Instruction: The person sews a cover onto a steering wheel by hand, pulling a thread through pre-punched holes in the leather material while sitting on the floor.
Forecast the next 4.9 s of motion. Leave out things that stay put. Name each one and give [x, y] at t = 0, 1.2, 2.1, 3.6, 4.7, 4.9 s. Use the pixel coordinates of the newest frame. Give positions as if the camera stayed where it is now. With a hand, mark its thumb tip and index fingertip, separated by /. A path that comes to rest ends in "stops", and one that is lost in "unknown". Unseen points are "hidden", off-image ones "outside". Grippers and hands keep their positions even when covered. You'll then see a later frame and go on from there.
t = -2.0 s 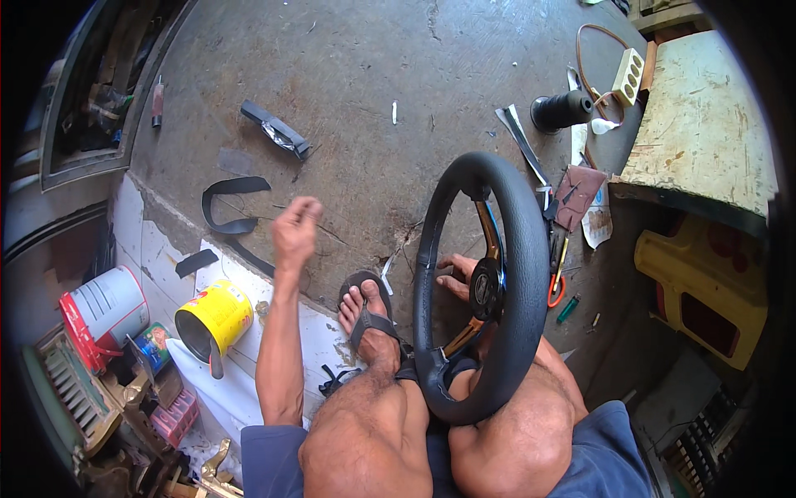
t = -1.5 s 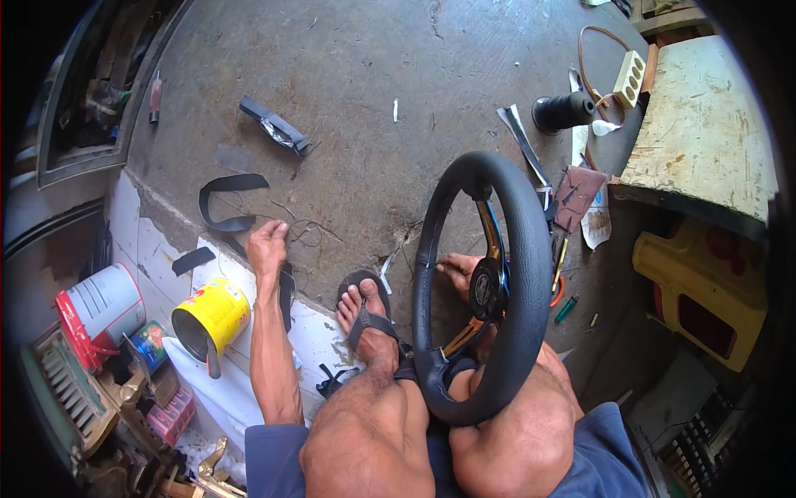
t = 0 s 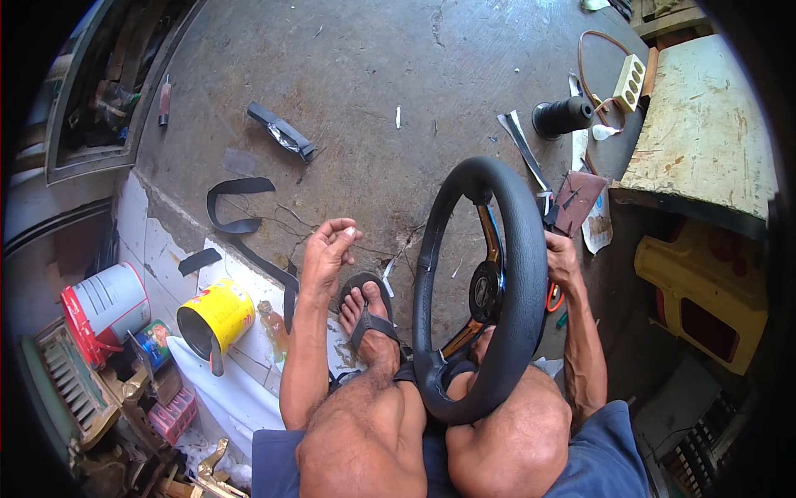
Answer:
metal sewing needle: hidden hidden [426, 260] [408, 279] stops
long black thread: [348, 244] [376, 238] [362, 229] [348, 258] [342, 254] [342, 254]
left hand: [352, 233]/[352, 227] [413, 287]/[408, 282] [422, 258]/[419, 254] [390, 283]/[381, 284] [396, 283]/[398, 278] [396, 282]/[398, 277]
right hand: [522, 243]/[517, 239] [456, 251]/[448, 250] [443, 287]/[440, 286] [459, 288]/[456, 280] [419, 303]/[427, 288] [420, 303]/[425, 288]

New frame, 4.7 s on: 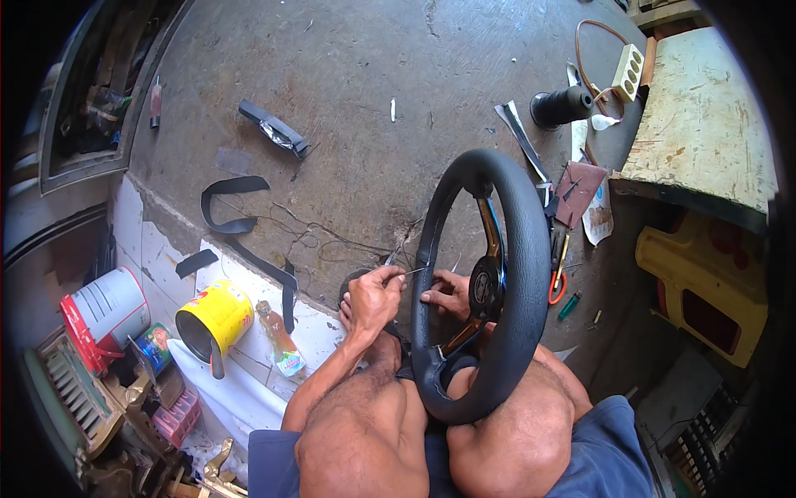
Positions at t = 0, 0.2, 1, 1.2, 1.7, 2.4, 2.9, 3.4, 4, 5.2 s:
long black thread: [342, 249] [342, 249] [303, 232] [299, 237] [302, 223] [304, 232] [302, 231] [305, 231] [307, 230] [343, 227]
left hand: [398, 277]/[400, 272] [397, 276]/[399, 271] [245, 222]/[244, 217] [147, 241]/[149, 234] [180, 154]/[182, 153] [195, 189]/[196, 190] [200, 170]/[201, 171] [243, 92]/[242, 92] [242, 95]/[241, 95] [391, 272]/[387, 270]

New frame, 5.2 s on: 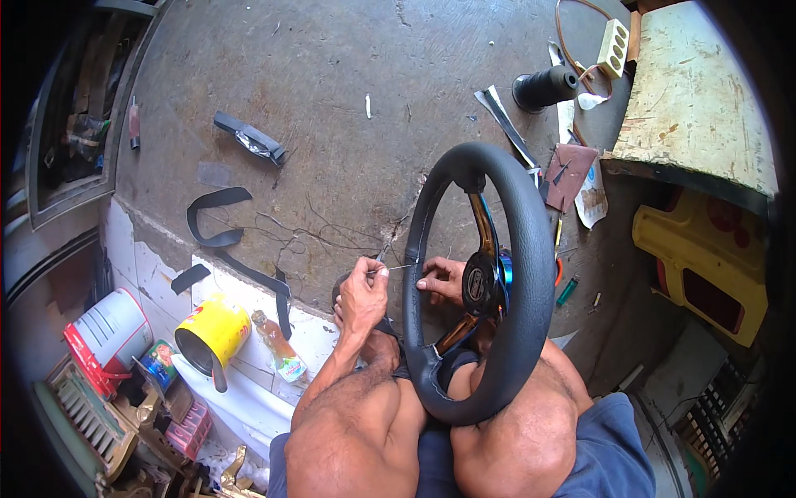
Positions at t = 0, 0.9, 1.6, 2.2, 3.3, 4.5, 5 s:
metal sewing needle: [400, 268] [402, 268] [404, 268] [405, 270] [408, 271] [407, 262] [420, 283]
long black thread: [330, 229] [328, 230] [330, 231] [330, 231] [335, 230] [340, 233] [350, 238]
left hand: [382, 270]/[378, 269] [387, 271]/[381, 269] [389, 273]/[383, 272] [391, 277]/[385, 275] [390, 273]/[385, 267] [391, 267]/[390, 265] [413, 280]/[409, 283]

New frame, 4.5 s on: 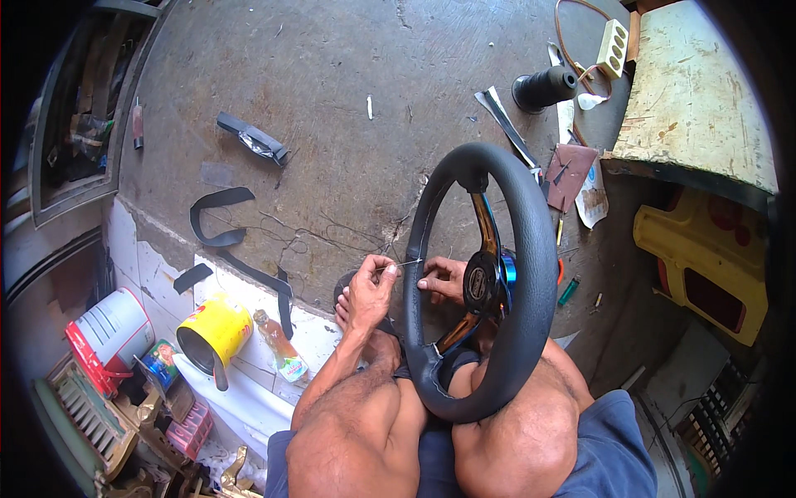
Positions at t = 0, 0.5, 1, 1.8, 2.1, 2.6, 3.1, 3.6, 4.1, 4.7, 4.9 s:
metal sewing needle: [409, 263] [421, 283] [423, 285] [424, 276] [428, 276] [428, 292] [382, 235] [332, 174] [287, 119] stops
long black thread: [342, 233] [353, 238] [355, 237] [353, 240] [355, 239] [365, 242] [326, 192] [355, 139] [368, 135] [365, 137] [361, 139]
left hand: [393, 266]/[392, 265] [415, 279]/[411, 283] [400, 263]/[397, 263] [404, 272]/[401, 264] [406, 272]/[402, 266] [412, 284]/[416, 281] [207, 13]/[225, 6] [278, 41]/[265, 38] [403, 261]/[406, 246] [340, 160]/[338, 152] [287, 106]/[281, 102]
right hand: [420, 283]/[424, 274] [430, 282]/[426, 282] [434, 288]/[432, 287] [435, 282]/[434, 281] [438, 282]/[435, 280] [434, 290]/[427, 283] [434, 281]/[430, 270] [427, 281]/[423, 271] [432, 280]/[429, 271] [434, 277]/[431, 270] [439, 275]/[436, 268]

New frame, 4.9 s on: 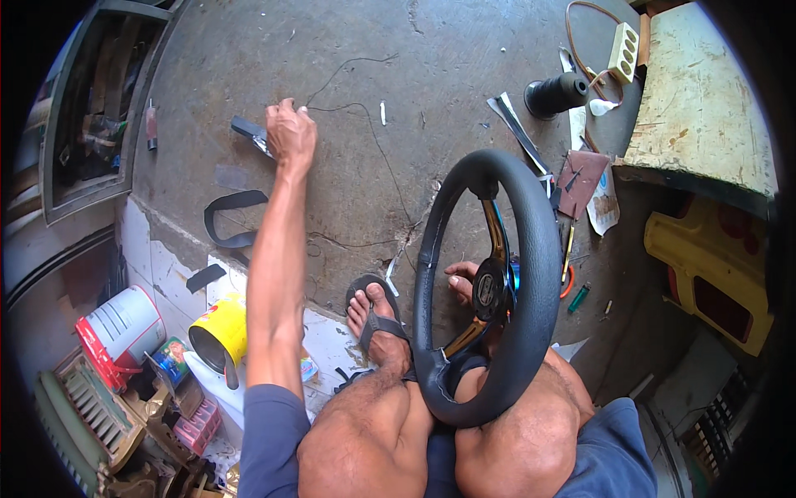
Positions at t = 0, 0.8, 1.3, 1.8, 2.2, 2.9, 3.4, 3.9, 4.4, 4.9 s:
long black thread: [378, 142] [384, 143] [383, 145] [384, 145] [381, 146] [372, 166] stops
left hand: [305, 107]/[299, 103] [426, 254]/[415, 254] [425, 257]/[425, 260] [421, 253]/[420, 249] [420, 263]/[433, 253] [406, 265]/[410, 262] [402, 265]/[406, 260] [401, 264]/[406, 260] [424, 265]/[422, 253] [286, 252]/[291, 252]
right hand: [453, 279]/[450, 272] [454, 272]/[450, 265] [447, 271]/[443, 263] [458, 242]/[452, 250] [462, 238]/[457, 244] [462, 243]/[457, 244] [463, 239]/[458, 238] [464, 236]/[459, 237] [446, 244]/[438, 245] [447, 255]/[440, 247]

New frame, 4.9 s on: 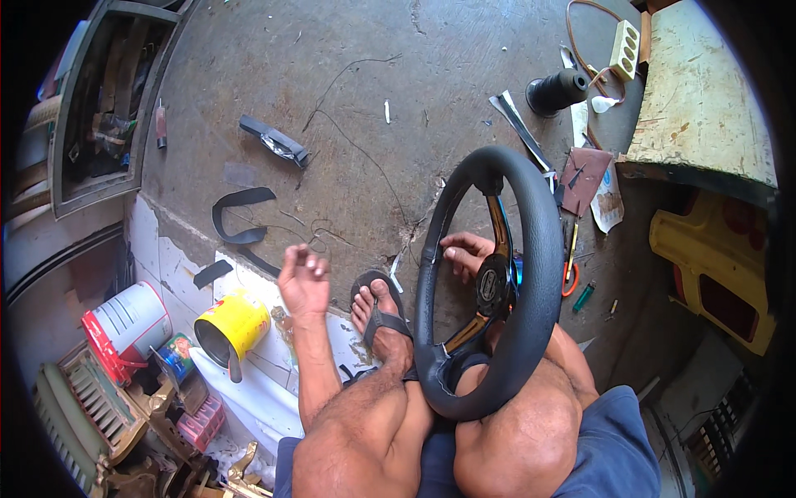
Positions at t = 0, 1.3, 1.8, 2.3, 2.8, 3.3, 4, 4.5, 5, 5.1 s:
metal sewing needle: [308, 122] hidden hidden hidden [295, 191] [297, 210] [302, 248] stops
long black thread: [377, 164] [336, 109] [335, 113] [334, 112] [297, 239] [312, 241] [319, 241] [306, 250] [303, 246] [307, 241]
left hand: [288, 251]/[293, 251] [320, 116]/[314, 112] [333, 133]/[330, 130] [327, 127]/[325, 125] [183, 136]/[185, 136] [365, 238]/[367, 226] [286, 249]/[286, 247] [255, 255]/[253, 246] [277, 262]/[283, 251] [280, 259]/[287, 249]
right hand: [447, 252]/[441, 245] [473, 252]/[471, 249] [476, 249]/[474, 246] [473, 249]/[471, 246] [471, 249]/[469, 245] [487, 247]/[485, 243] [492, 236]/[490, 231] [490, 229]/[488, 224] [493, 228]/[490, 222] [497, 227]/[495, 221]

